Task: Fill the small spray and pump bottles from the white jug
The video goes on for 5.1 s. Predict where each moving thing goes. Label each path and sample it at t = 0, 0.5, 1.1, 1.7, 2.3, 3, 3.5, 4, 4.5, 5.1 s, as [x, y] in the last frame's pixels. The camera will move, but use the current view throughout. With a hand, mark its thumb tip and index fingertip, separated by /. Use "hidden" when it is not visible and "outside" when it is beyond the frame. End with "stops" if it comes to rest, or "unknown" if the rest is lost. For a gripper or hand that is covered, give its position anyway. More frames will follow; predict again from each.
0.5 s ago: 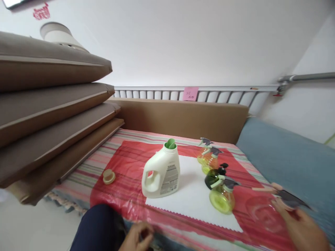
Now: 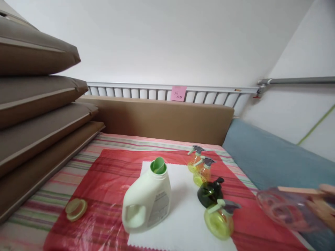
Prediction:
clear pink bottle: hidden hidden outside outside outside outside outside outside [220, 234] [233, 223]
grey and pink spray head: hidden hidden outside [165, 236] [178, 243] [178, 227] [150, 238] [45, 211] [115, 201] [130, 184]

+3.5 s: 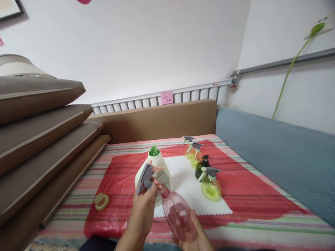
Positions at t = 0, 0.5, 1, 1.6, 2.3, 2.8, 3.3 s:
white detergent jug: [156, 169] [156, 169] [152, 181] [153, 177] [159, 179] stops
clear pink bottle: [179, 215] [183, 213] [198, 184] [204, 175] [203, 156] [203, 151] [202, 148]
grey and pink spray head: [147, 177] [93, 177] [129, 180] [137, 168] [146, 165] [148, 165] [149, 166]
left hand: [154, 182]/[150, 170] [99, 175]/[101, 174] [126, 177]/[130, 170] [136, 169]/[142, 164] [147, 164]/[152, 161] [148, 165]/[153, 160] [150, 166]/[154, 160]
right hand: [189, 209]/[179, 209] [192, 206]/[183, 207] [209, 178]/[200, 174] [216, 169]/[206, 166] [209, 147]/[207, 147] [203, 143]/[207, 140] [200, 142]/[205, 134]

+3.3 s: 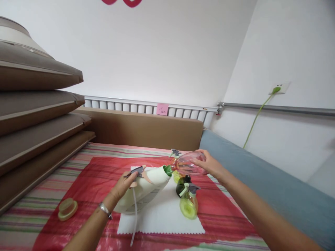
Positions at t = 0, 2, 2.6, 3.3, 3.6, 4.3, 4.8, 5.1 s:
white detergent jug: [147, 190] [142, 176] [145, 176] stops
clear pink bottle: [191, 164] [186, 201] [171, 229] [158, 229] [153, 229] [151, 225] [149, 229] [148, 233]
grey and pink spray head: [137, 174] [124, 169] [113, 173] [122, 183] [128, 189] [123, 185] stops
left hand: [138, 173]/[143, 168] [124, 166]/[128, 162] [116, 174]/[116, 167] [120, 181]/[125, 172] [127, 189]/[133, 179] [121, 182]/[125, 172] [124, 185]/[132, 178] [125, 186]/[134, 199]
right hand: [190, 158]/[195, 151] [199, 197]/[194, 190] [182, 224]/[181, 218] [169, 219]/[166, 217] [166, 219]/[163, 214] [161, 231]/[167, 211] [162, 223]/[159, 214] [163, 238]/[154, 218]

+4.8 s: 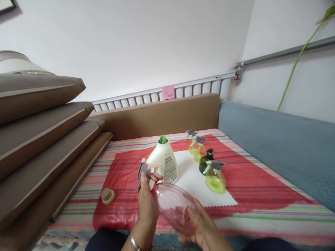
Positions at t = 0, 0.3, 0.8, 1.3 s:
clear pink bottle: [176, 206] [175, 209] [173, 208] [170, 207]
grey and pink spray head: [145, 174] [144, 173] [141, 172] [138, 171]
left hand: [143, 173]/[150, 165] [144, 173]/[155, 183] [141, 172]/[152, 180] [139, 172]/[150, 181]
right hand: [187, 200]/[184, 192] [190, 213]/[179, 196] [185, 217]/[175, 199] [179, 219]/[180, 194]

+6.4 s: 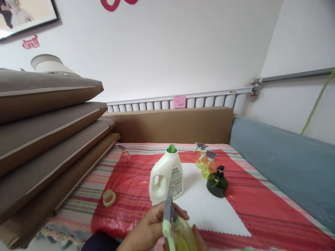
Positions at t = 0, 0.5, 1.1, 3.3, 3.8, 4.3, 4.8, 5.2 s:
white detergent jug: [168, 177] [168, 177] [168, 177] [168, 177] [170, 176] [172, 174] [181, 181] [181, 181]
clear yellow-green bottle: [183, 238] [185, 238] [186, 233] [196, 239] [211, 215] [225, 193] [237, 172] [235, 171]
grey and pale green spray head: [169, 213] [170, 205] [171, 195] [124, 175] [139, 167] [151, 161] [167, 164] [166, 163]
left hand: [177, 224]/[182, 212] [178, 217]/[179, 202] [178, 209]/[175, 195] [124, 173]/[132, 175] unknown

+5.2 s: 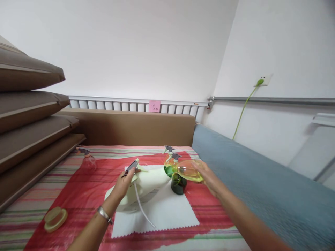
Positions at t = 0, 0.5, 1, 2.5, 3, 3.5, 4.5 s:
white detergent jug: [145, 185] [145, 186] [144, 185] [136, 179] stops
clear yellow-green bottle: [191, 171] [188, 165] [179, 160] hidden hidden [158, 229] [145, 223]
grey and pale green spray head: [132, 168] [133, 169] [133, 169] [112, 175] [96, 182] [99, 183] [116, 188]
left hand: [135, 168]/[138, 170] [134, 168]/[138, 169] [134, 169]/[138, 170] [114, 172]/[123, 171] [97, 181]/[107, 178] [101, 183]/[106, 179] [109, 190]/[124, 190]
right hand: [192, 162]/[192, 160] [187, 159]/[191, 153] [178, 163]/[182, 148] unknown

